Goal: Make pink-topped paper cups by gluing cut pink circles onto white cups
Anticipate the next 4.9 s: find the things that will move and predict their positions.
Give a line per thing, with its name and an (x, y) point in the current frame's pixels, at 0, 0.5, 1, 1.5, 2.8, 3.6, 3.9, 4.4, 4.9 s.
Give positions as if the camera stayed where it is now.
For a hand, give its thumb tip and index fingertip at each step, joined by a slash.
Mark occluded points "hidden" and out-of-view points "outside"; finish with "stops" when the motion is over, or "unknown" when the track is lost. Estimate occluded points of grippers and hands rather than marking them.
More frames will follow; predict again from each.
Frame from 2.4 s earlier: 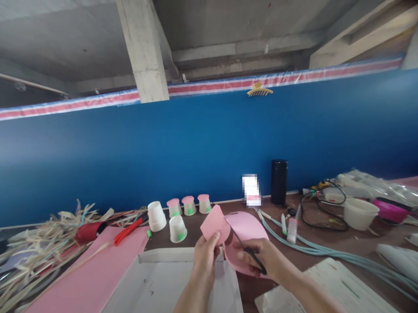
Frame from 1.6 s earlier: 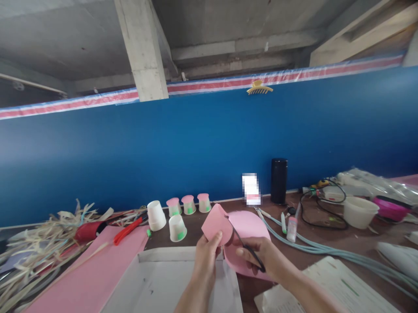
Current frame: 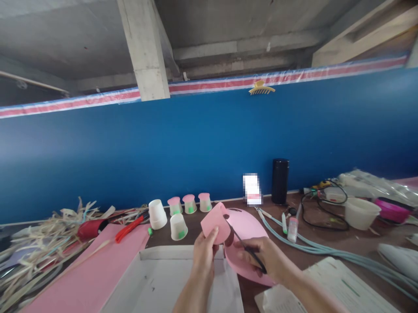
pink paper circle: (215, 223) (218, 228) (219, 228) (218, 229) (221, 231) stops
left hand: (217, 227)/(216, 227) (221, 228)/(222, 226) (222, 228)/(221, 226) (220, 227)/(220, 225) (223, 229)/(224, 229) stops

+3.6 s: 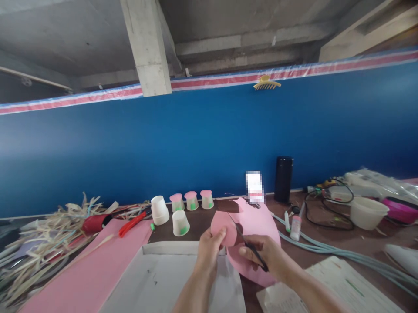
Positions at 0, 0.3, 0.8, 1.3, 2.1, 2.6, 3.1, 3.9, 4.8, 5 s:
right hand: (238, 249)/(243, 256) (238, 248)/(247, 256) (239, 249)/(248, 257) (239, 249)/(241, 254) (238, 251)/(235, 246) stops

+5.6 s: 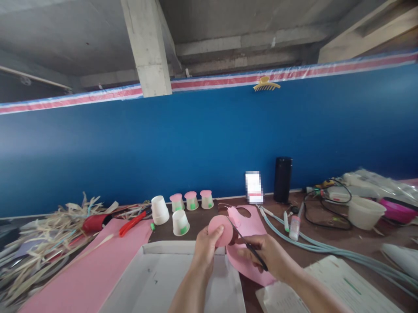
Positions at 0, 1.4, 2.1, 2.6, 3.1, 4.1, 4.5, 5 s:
pink paper circle: (220, 230) (221, 231) (221, 232) (218, 226) (216, 226) stops
black-handled scissors: (248, 245) (250, 246) (251, 245) (253, 231) (255, 227) (241, 242) stops
left hand: (222, 225)/(224, 224) (225, 227)/(226, 227) (225, 229)/(226, 227) (219, 227)/(219, 227) (218, 226)/(215, 224) (215, 222)/(212, 220) stops
right hand: (238, 250)/(234, 244) (239, 250)/(236, 245) (242, 252)/(240, 246) (247, 238)/(245, 227) (256, 236)/(254, 220) (233, 242)/(230, 249) (235, 243)/(229, 243) (235, 245)/(230, 244)

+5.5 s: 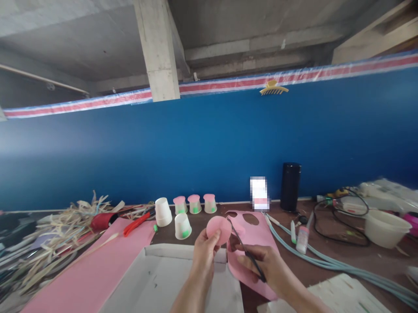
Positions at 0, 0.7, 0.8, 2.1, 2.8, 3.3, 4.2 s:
pink paper circle: (219, 230) (219, 230) (219, 230) hidden (256, 278) (227, 235) (215, 226)
black-handled scissors: (247, 252) (247, 252) (247, 251) (263, 239) (290, 225) (255, 248) (251, 252)
pink sheet with cutouts: (254, 244) (254, 244) (254, 244) (255, 256) (260, 255) stops
left hand: (219, 229)/(217, 227) (220, 229)/(218, 227) (220, 229)/(218, 227) (245, 260)/(241, 263) (256, 270)/(244, 276) (225, 235)/(221, 243) (213, 229)/(213, 230)
right hand: (238, 255)/(233, 251) (239, 254)/(233, 252) (239, 252)/(234, 253) (254, 238)/(254, 227) (276, 226)/(280, 212) (248, 248)/(249, 250) (243, 255)/(240, 253)

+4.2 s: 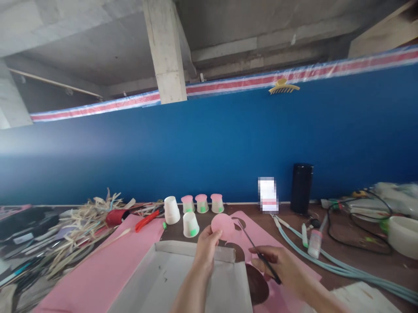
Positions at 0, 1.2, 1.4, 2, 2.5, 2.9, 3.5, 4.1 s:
black-handled scissors: (259, 254) (249, 263) stops
left hand: (221, 228)/(221, 229) (227, 229)/(227, 235) (227, 229)/(227, 235) (228, 229)/(227, 234) (228, 228)/(225, 237) stops
right hand: (252, 256)/(248, 254) (243, 267)/(249, 279) stops

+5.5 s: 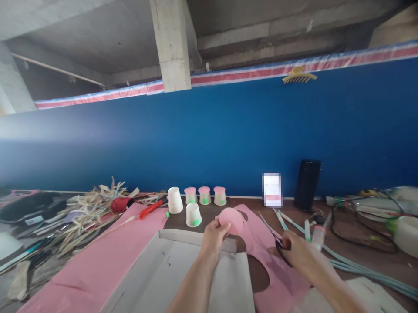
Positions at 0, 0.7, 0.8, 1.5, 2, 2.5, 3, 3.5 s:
pink paper circle: (231, 221) (236, 226) (237, 228) (237, 228) (239, 231) (244, 234) (245, 241) (247, 242)
black-handled scissors: (278, 241) (275, 245) (274, 246) (278, 252) stops
small glue bottle with pink end: (318, 237) (318, 237) (318, 237) (316, 237) (311, 220) (276, 229) (273, 231) (280, 228)
left hand: (232, 221)/(229, 227) (235, 228)/(234, 229) (236, 228)/(235, 231) (235, 228)/(233, 234) (239, 229)/(236, 234) (245, 233)/(241, 236) (243, 239)/(238, 241) (249, 239)/(242, 241)
right hand: (273, 247)/(287, 249) (284, 251)/(280, 251) (281, 252)/(278, 254) (309, 227)/(325, 234) (311, 215)/(306, 220) (277, 225)/(273, 232) (275, 227)/(269, 232) (282, 222)/(278, 230)

